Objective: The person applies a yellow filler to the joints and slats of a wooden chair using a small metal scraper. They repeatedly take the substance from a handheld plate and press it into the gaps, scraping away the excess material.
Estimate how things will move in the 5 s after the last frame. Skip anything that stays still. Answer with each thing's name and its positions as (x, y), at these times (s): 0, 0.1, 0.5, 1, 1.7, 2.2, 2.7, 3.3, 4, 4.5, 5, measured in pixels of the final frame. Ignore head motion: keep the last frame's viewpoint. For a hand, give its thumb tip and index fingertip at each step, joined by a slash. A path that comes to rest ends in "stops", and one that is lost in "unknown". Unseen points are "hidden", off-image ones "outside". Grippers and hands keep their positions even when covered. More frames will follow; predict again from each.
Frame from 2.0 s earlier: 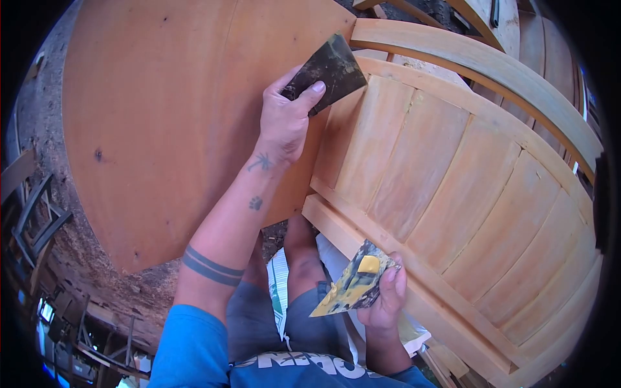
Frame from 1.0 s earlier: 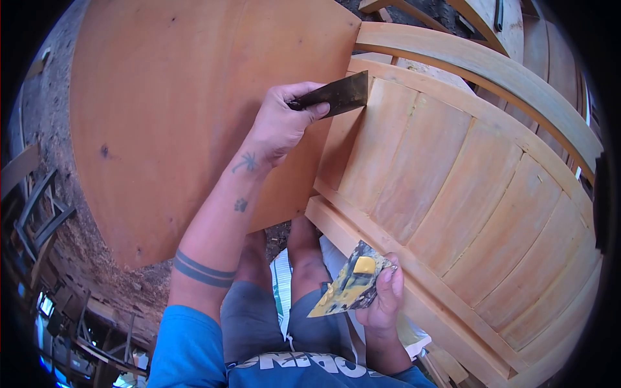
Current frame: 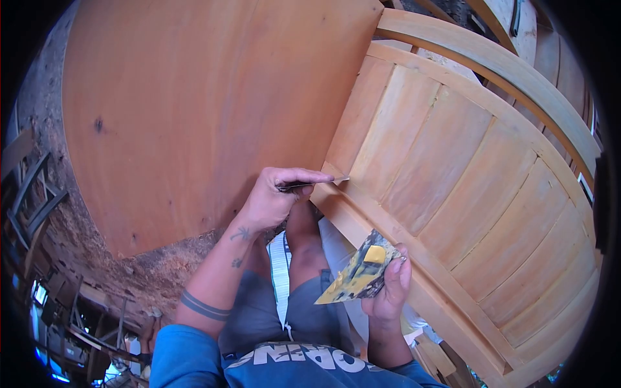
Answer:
dark metal scraper: (309, 183) (308, 185) (318, 173) (325, 182) (353, 194) (359, 191) (292, 183) (284, 353) (257, 304) (287, 252) (391, 180)
metal plate with yellow filler: (362, 271) (362, 271) (361, 278) (362, 282) (367, 290) (367, 295) (368, 292) (371, 281) (368, 272) (363, 284) (358, 288)
left hand: (309, 192)/(324, 179) (309, 191)/(322, 178) (315, 184)/(319, 169) (328, 198)/(326, 179) (357, 212)/(354, 193) (363, 204)/(358, 190) (289, 202)/(288, 184) (264, 363)/(264, 357) (237, 325)/(236, 315) (284, 270)/(276, 215) (366, 187)/(394, 169)
right hand: (400, 261)/(390, 255) (400, 261)/(389, 255) (398, 267)/(385, 265) (398, 276)/(384, 270) (400, 292)/(386, 286) (396, 288)/(382, 283) (402, 286)/(390, 280) (408, 274)/(390, 262) (404, 267)/(379, 247) (396, 277)/(385, 271) (389, 283)/(379, 278)

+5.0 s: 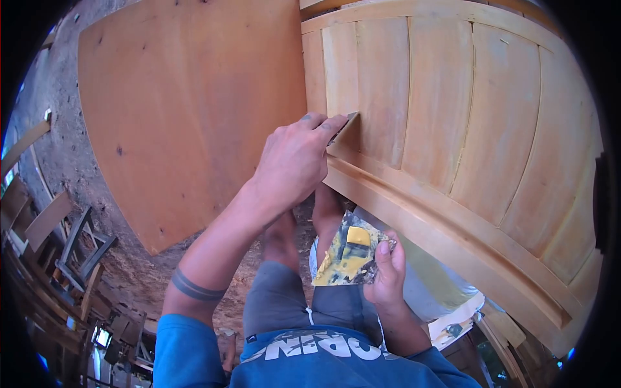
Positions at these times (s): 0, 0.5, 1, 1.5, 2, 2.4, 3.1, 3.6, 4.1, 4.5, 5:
dark metal scraper: (342, 130) (352, 158) (355, 164) (289, 169) (271, 243) (288, 151) (296, 162) (299, 164) (303, 165) (281, 202) (278, 238)
metal plate with yellow filler: (351, 253) (352, 260) (350, 264) (354, 254) (370, 239) (352, 251) (354, 249) (351, 253) (349, 253) (355, 248) (350, 231)
left hand: (319, 145)/(341, 119) (327, 174)/(347, 153) (330, 181)/(349, 163) (284, 175)/(320, 161) (254, 258)/(271, 241) (282, 148)/(290, 137) (289, 157)/(295, 149) (294, 162)/(304, 150) (296, 166)/(309, 151) (273, 215)/(281, 185) (271, 258)/(282, 242)
right hand: (384, 242)/(375, 240) (383, 246)/(375, 245) (380, 250)/(372, 251) (387, 243)/(375, 239) (405, 232)/(392, 227) (386, 238)/(376, 236) (388, 236)/(379, 235) (383, 240)/(373, 236) (381, 242)/(373, 239) (386, 236)/(376, 233) (384, 220)/(369, 212)

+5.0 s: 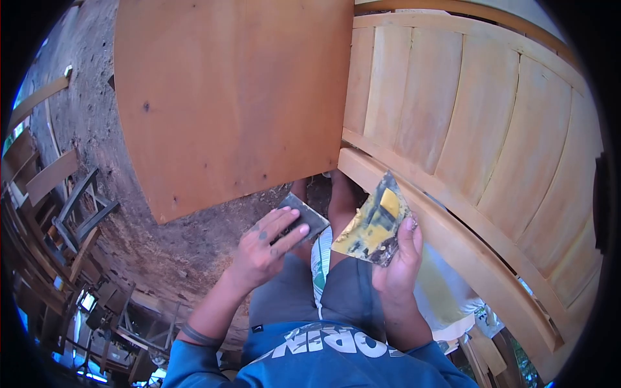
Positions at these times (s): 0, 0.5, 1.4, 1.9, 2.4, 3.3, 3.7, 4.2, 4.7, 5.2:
dark metal scraper: (301, 221) (330, 153) (359, 171) (377, 143) (391, 153) (414, 146) (417, 141) (332, 248) (320, 218) (294, 240)
metal plate with yellow filler: (376, 224) (377, 235) (377, 250) (372, 251) (374, 255) (377, 260) (375, 259) (377, 255) (369, 223) (370, 223)
left hand: (288, 241)/(306, 226) (324, 157)/(331, 138) (348, 181)/(359, 159) (364, 156)/(379, 133) (381, 163)/(396, 145) (389, 135)/(403, 137) (398, 121)/(412, 130) (335, 248)/(337, 233) (293, 235)/(317, 216) (294, 238)/(296, 225)
right hand: (411, 218)/(397, 209) (409, 230)/(398, 220) (413, 242)/(402, 240) (407, 240)/(396, 243) (404, 247)/(391, 247) (405, 255)/(394, 250) (404, 256)/(393, 253) (408, 246)/(394, 236) (401, 217)/(390, 210) (401, 212)/(390, 206)

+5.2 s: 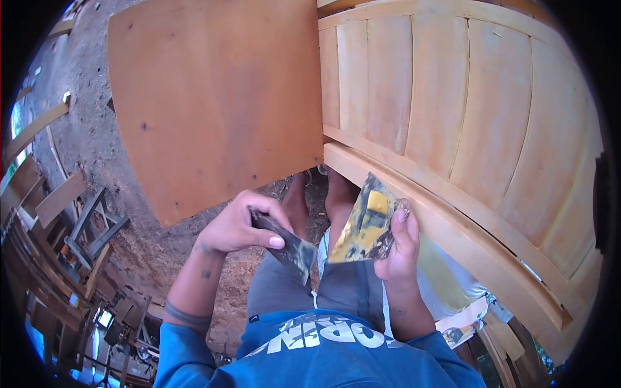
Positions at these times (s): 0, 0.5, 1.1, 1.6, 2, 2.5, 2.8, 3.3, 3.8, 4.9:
dark metal scraper: (286, 246) (341, 153) (361, 151) (380, 149) (395, 155) (322, 195) (338, 231) (390, 165) (395, 155) (398, 152)
metal plate with yellow filler: (367, 223) (368, 248) (369, 250) (366, 252) (367, 255) (370, 250) (372, 247) (367, 254) stops
left hand: (285, 245)/(288, 231) (331, 161)/(341, 145) (350, 163)/(360, 144) (364, 151)/(374, 146) (381, 155)/(391, 150) (309, 203)/(330, 181) (315, 249)/(342, 241) (369, 172)/(383, 159) (370, 162)/(383, 150) (372, 183)/(380, 160)
right hand: (399, 209)/(387, 203) (400, 234)/(391, 229) (398, 235)/(388, 235) (395, 239)/(382, 238) (394, 242)/(383, 242) (401, 239)/(392, 237) (404, 233)/(394, 231) (396, 244)/(387, 244) (397, 241)/(387, 237) (393, 243)/(387, 223)

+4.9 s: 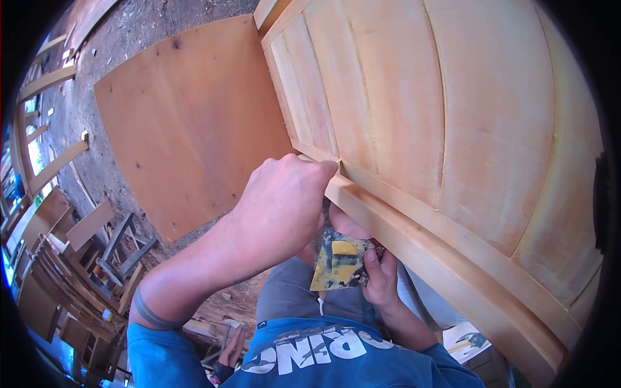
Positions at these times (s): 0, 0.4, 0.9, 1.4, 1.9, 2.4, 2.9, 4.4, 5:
dark metal scraper: (337, 167) (341, 170) (338, 168) (360, 170) (334, 169) (337, 184) (374, 172) (375, 187) (389, 189)
left hand: (309, 202)/(319, 177) (312, 201)/(331, 175) (319, 172)/(345, 158) (339, 184)/(366, 170) (309, 183)/(338, 166) (317, 195)/(340, 171) (344, 181)/(373, 164) (343, 196)/(372, 179) (346, 205)/(384, 180)
right hand: (369, 252)/(366, 231) (370, 251)/(364, 236) (370, 250)/(362, 246) (370, 250)/(361, 248) (372, 252)/(363, 253) (372, 253)/(362, 252) (370, 251)/(359, 252) (365, 251)/(363, 237) (365, 251)/(365, 230)

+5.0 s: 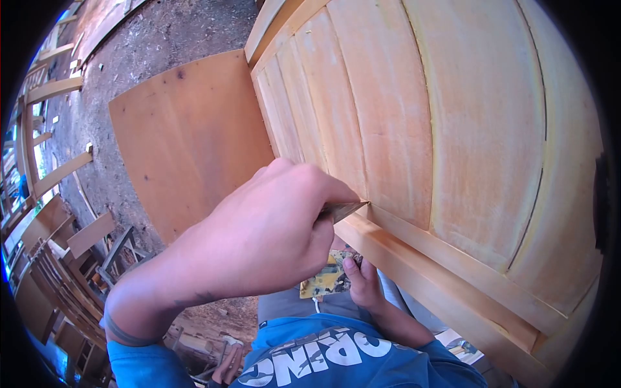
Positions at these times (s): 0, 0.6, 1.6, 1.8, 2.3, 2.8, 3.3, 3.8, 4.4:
dark metal scraper: (343, 210) (339, 218) (331, 221) (355, 233) (379, 250) (258, 224) (288, 135) (227, 102) (232, 99)
metal plate with yellow filler: (326, 275) (323, 271) (325, 272) (338, 271) (350, 268) (321, 280) (288, 258) (265, 218) (266, 212)
left hand: (314, 221)/(343, 204) (303, 234)/(333, 213) (308, 235)/(334, 213) (336, 244)/(360, 220) (361, 267)/(391, 235) (249, 229)/(262, 200) (275, 142)/(278, 121) (222, 97)/(240, 85) (229, 92)/(246, 82)
right hand: (346, 260)/(346, 243) (346, 262)/(350, 239) (347, 262)/(350, 241) (344, 261)/(350, 237) (344, 260)/(343, 239) (339, 266)/(335, 259) (311, 245)/(311, 246) (282, 206)/(292, 209) (284, 198)/(290, 204)

